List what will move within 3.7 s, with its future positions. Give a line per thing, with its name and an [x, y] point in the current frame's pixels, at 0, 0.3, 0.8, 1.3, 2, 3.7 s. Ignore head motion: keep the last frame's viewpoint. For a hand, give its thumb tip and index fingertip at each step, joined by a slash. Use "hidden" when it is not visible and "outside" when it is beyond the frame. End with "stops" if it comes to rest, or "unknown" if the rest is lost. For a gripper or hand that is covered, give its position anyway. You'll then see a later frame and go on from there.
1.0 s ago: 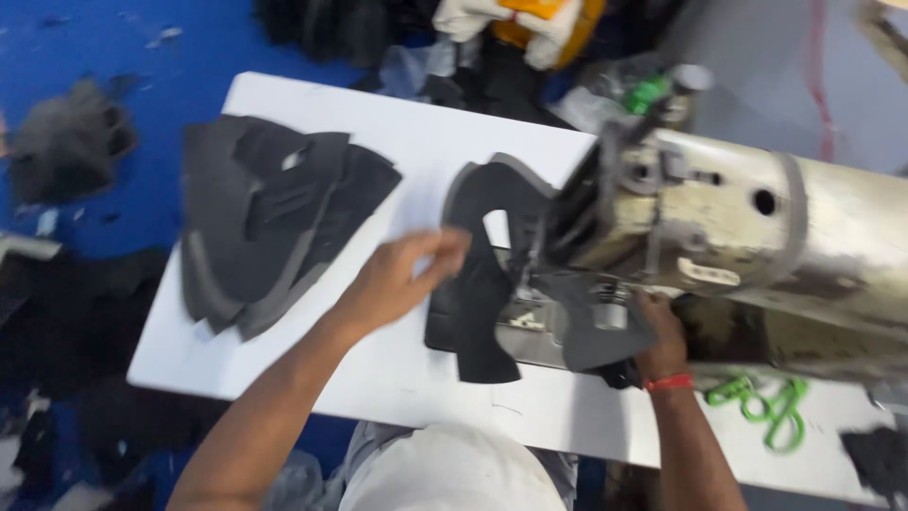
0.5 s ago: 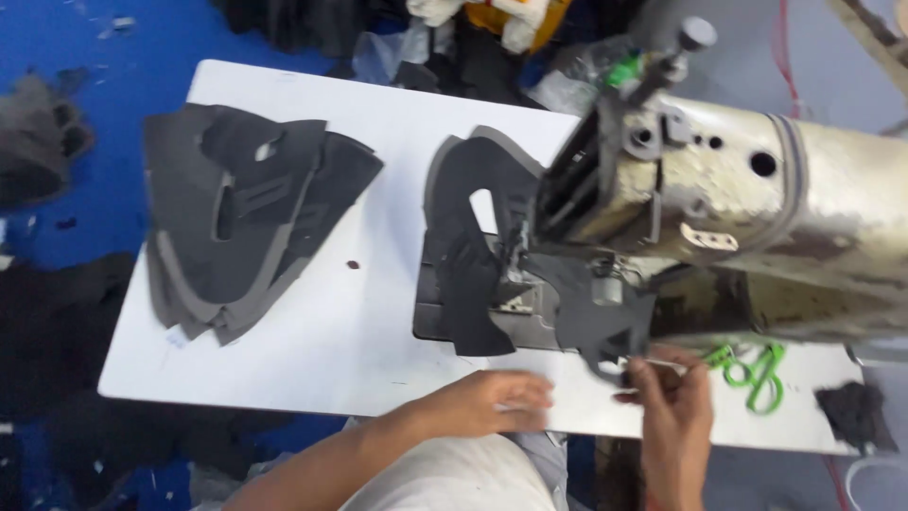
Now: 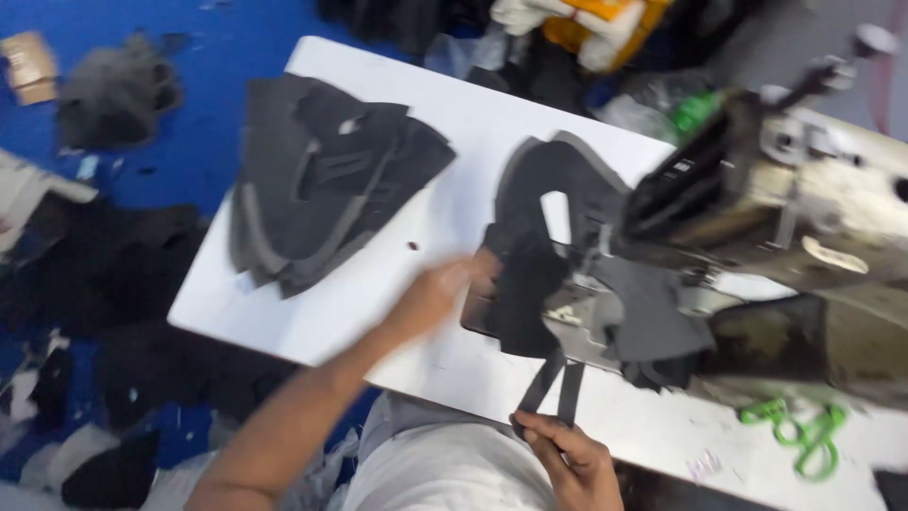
dark grey shoe upper: [305, 182] [328, 174] [322, 196] [482, 396] [580, 339] [571, 300]
black U-shaped trim strip: [549, 400] [538, 408] [464, 400] [548, 419] hidden [759, 426]
left hand: [462, 273]/[482, 270] [333, 175]/[276, 157] [313, 204]/[285, 166] [431, 408]/[446, 363] [530, 318]/[535, 310] [533, 334]/[551, 322]
right hand: [530, 439]/[522, 419] [523, 445]/[522, 427] [464, 438]/[454, 423] [569, 489]/[571, 454] [649, 375]/[653, 364] [710, 444]/[713, 415]

